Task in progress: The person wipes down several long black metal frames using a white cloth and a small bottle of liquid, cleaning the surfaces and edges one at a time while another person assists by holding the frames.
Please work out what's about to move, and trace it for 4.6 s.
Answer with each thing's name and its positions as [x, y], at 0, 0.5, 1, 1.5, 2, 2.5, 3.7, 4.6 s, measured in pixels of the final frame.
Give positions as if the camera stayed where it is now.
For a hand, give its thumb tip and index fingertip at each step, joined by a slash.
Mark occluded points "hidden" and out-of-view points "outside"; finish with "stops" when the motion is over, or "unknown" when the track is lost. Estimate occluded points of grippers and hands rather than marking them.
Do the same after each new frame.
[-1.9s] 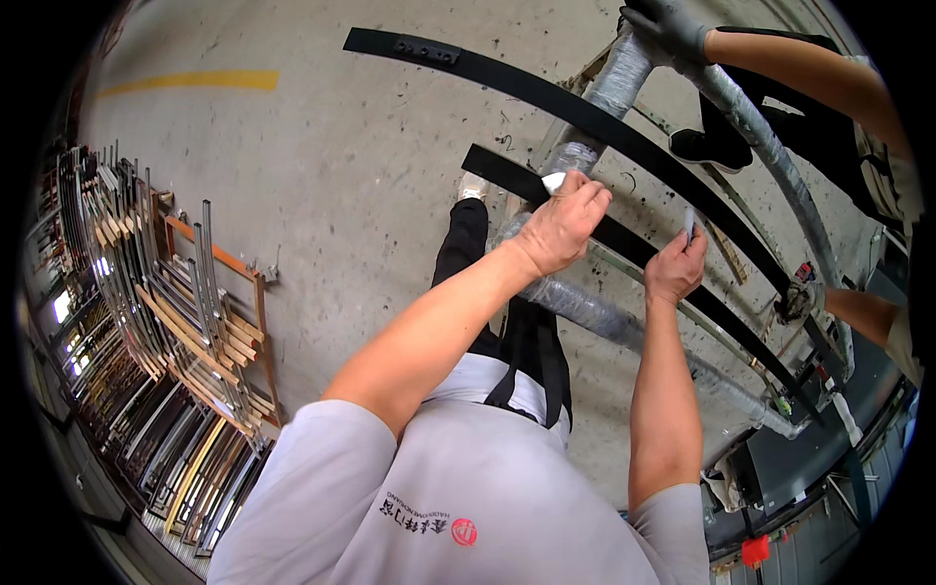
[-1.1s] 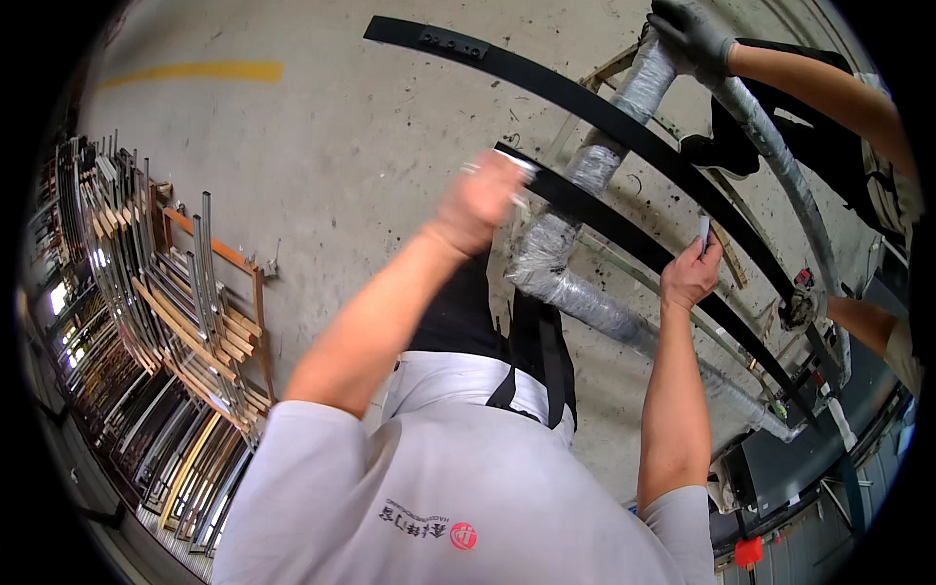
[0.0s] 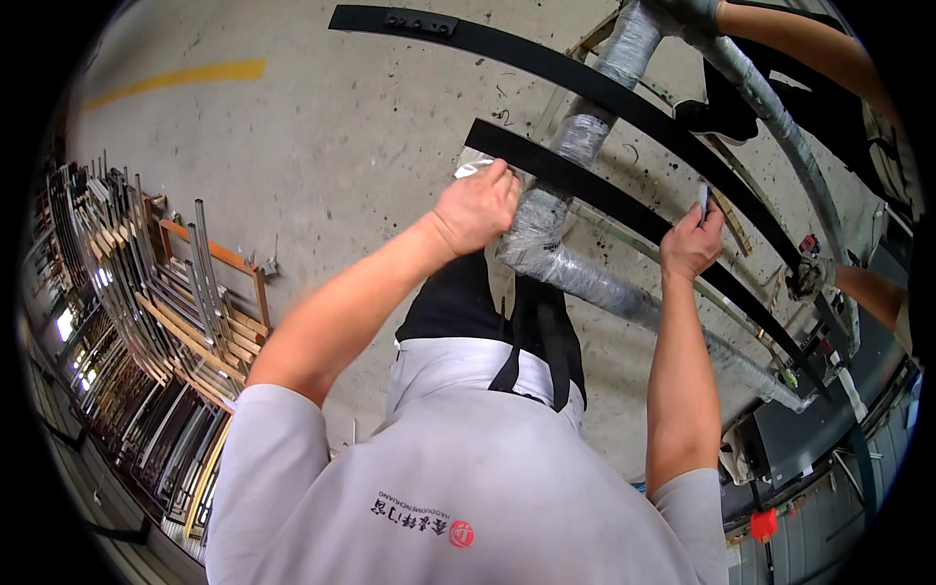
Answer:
white cloth: [474, 170] [552, 150] [517, 135] [507, 133] [650, 214] hidden [672, 343] [762, 299]
small white plastic nozzle tube: [703, 199] [702, 200] [702, 200] [699, 195] [704, 192] [696, 274] [701, 327] [707, 206]
long curved black metal frame: [709, 273] [712, 277] [708, 273] [702, 265] [699, 246] [712, 247] [712, 247] [705, 259]
left hand: [499, 203]/[516, 176] [550, 186]/[569, 163] [509, 164]/[523, 142] [498, 162]/[511, 141] [631, 234]/[640, 225] [630, 176]/[636, 171] [683, 314]/[683, 325] [704, 215]/[704, 211]
right hand: [699, 206]/[706, 201] [698, 206]/[705, 201] [699, 203]/[704, 200] [693, 203]/[701, 197] [704, 206]/[711, 195] [659, 285]/[679, 264] [674, 357]/[697, 344] [765, 303]/[775, 300]

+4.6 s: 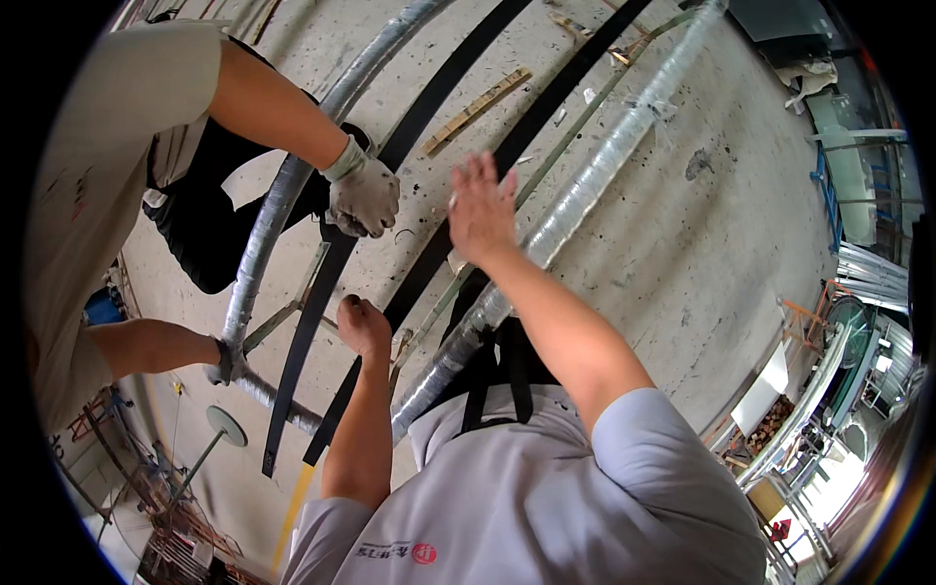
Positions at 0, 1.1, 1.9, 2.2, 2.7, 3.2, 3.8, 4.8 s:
white cloth: [458, 197] [572, 50] [542, 80] [600, 20] [603, 16] [605, 10] outside hidden
small white plastic nozzle tube: [352, 301] [356, 315] [405, 228] [409, 226] [398, 241] [388, 251] [395, 243] [573, 1]
long curved black metal frame: [453, 231] [499, 201] [505, 180] [514, 178] [507, 178] [502, 179] [515, 179] [610, 29]
left hand: [362, 302]/[359, 300] [363, 315]/[358, 313] [414, 225]/[409, 224] [415, 224]/[412, 223] [405, 241]/[401, 240] [395, 247]/[392, 249] [402, 245]/[398, 243] [576, 3]/[575, 4]
right hand: [462, 191]/[468, 159] [557, 49]/[585, 29] [532, 73]/[557, 43] [588, 16]/outside [596, 5]/outside [603, 2]/outside outside outside

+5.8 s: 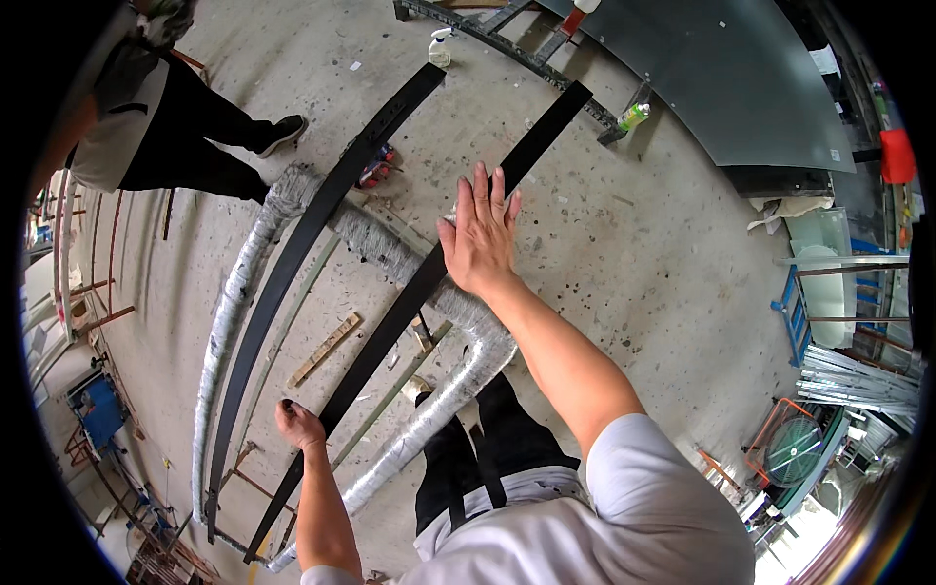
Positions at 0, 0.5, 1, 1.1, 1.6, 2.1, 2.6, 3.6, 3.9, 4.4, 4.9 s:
white cloth: [452, 216] hidden hidden hidden hidden [481, 274] [410, 363] [597, 129] [570, 170] [369, 416] [325, 460]
small white plastic nozzle tube: [287, 407] [288, 407] [294, 393] [292, 392] [313, 403] [336, 413] [332, 418] [325, 421] [348, 441] [382, 469] [416, 494]
long curved black metal frame: [336, 407] [343, 406] [341, 396] [339, 394] [376, 407] [381, 419] [363, 436] [369, 421] [376, 409] [364, 392] [308, 434]
left hand: [290, 405]/[290, 405] [292, 403]/[293, 404] [295, 391]/[295, 392] [295, 390]/[295, 391] [343, 415]/[338, 413] [338, 413]/[335, 411] [332, 419]/[330, 421] [331, 419]/[328, 419] [342, 411]/[338, 411] [330, 424]/[317, 428] [412, 489]/[409, 486]
right hand: [453, 207]/[478, 165] [581, 71]/[592, 62] [366, 342]/[361, 334] [362, 355]/[360, 349] [416, 392]/[409, 381] [500, 278]/[487, 266] [436, 358]/[427, 357] [611, 134]/[604, 130] [585, 176]/[572, 169] [378, 409]/[372, 408] [339, 458]/[335, 457]

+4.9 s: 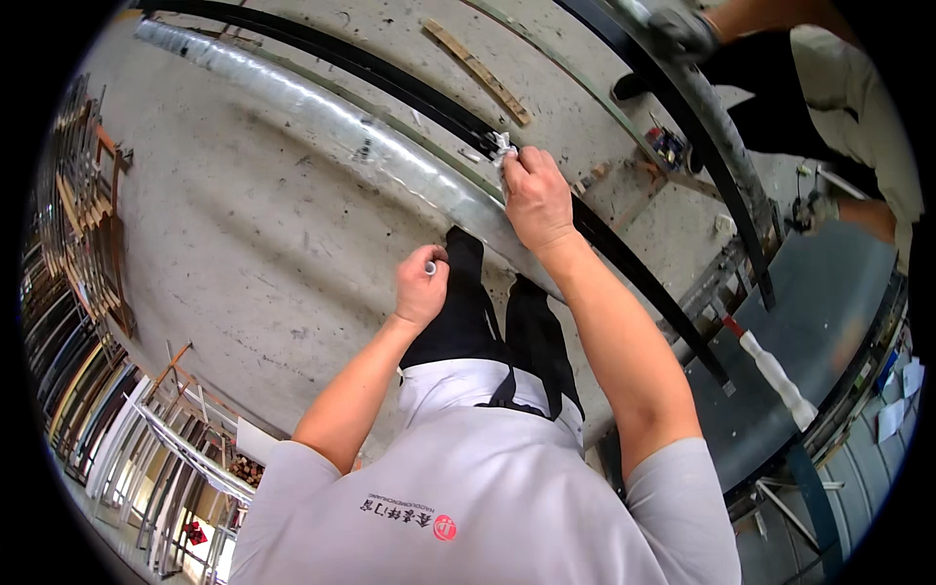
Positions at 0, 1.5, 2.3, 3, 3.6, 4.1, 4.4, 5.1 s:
white cloth: [503, 149] [576, 285] [441, 247] [287, 178] [266, 127] [284, 115] [269, 87] [265, 16]
small white plastic nozzle tube: [430, 268] [538, 282] [368, 219] [234, 159] [209, 150] [232, 113] [251, 83] [202, 171]
left hand: [439, 261]/[440, 255] [566, 287]/[558, 280] [397, 207]/[403, 204] [248, 164]/[276, 125] [221, 143]/[236, 137] [244, 118]/[260, 81] [257, 85]/[272, 77] [208, 161]/[217, 165]
right hand: [521, 178]/[517, 170] [589, 280]/[583, 268] [473, 249]/[466, 245] [325, 164]/[323, 136] [273, 133]/[277, 99] [302, 98]/[297, 100] [270, 93]/[275, 82] [268, 25]/[267, 24]

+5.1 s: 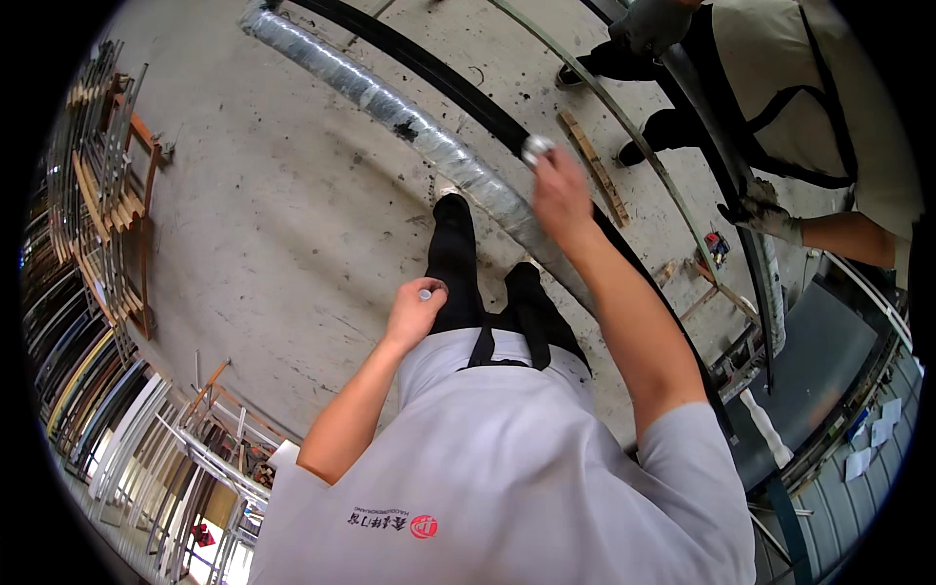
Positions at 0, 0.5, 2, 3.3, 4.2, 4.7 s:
white cloth: [537, 148] [580, 192] [349, 9] outside [368, 34] [380, 36]
small white plastic nozzle tube: [426, 294] [366, 262] [242, 43] [245, 23] stops
long curved black metal frame: [544, 158] [544, 158] [544, 158] [395, 47] [395, 43] [362, 14]
left hand: [443, 290]/[444, 290] [381, 257]/[388, 260] [253, 33]/[258, 38] outside/[257, 2] stops
right hand: [544, 167]/[541, 163] [578, 211]/[574, 197] [352, 22]/[348, 16] [271, 8]/[272, 5] [349, 52]/[354, 33] [365, 56]/[365, 34]

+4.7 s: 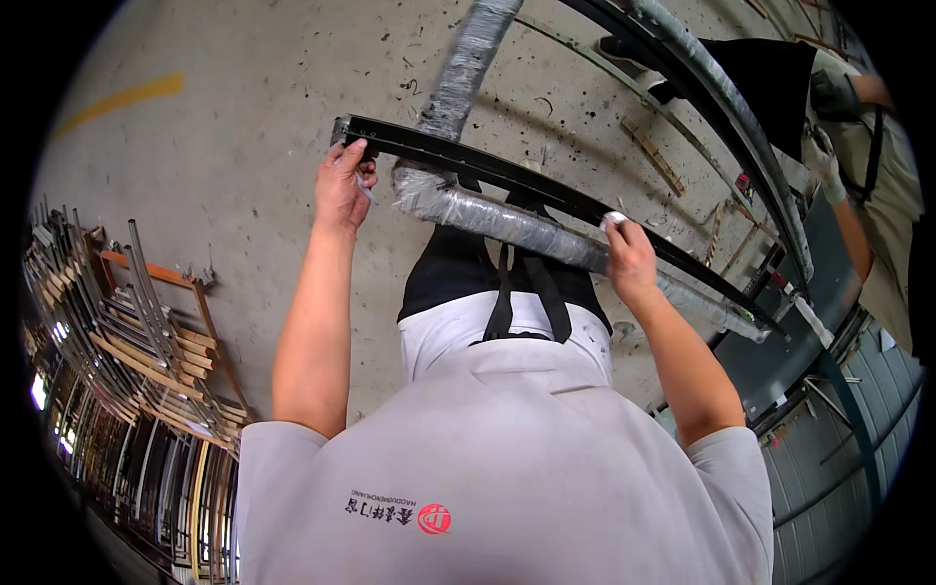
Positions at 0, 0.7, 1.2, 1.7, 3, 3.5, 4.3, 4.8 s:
white cloth: [613, 221] [633, 231] [477, 162] [426, 136] hidden hidden hidden hidden
small white plastic nozzle tube: [364, 187] [315, 176] [319, 163] [327, 200] [647, 248] [655, 246] [631, 227] [608, 218]
long curved black metal frame: [622, 227] [630, 231] [619, 215] [619, 215] [619, 215] [619, 215] [633, 218] [641, 221]
left hand: [361, 141]/[358, 145] [336, 156]/[322, 141] [337, 146]/[328, 132] [341, 184]/[339, 176] [622, 253]/[625, 257] [625, 286]/[616, 287] [343, 127]/[341, 142] [360, 106]/[365, 133]
right hand: [603, 240]/[596, 217] [617, 245]/[612, 224] [484, 191]/[474, 172] [442, 170]/[432, 158] [636, 290]/[631, 281] [649, 255]/[638, 252] [640, 233]/[637, 228] [616, 222]/[617, 220]

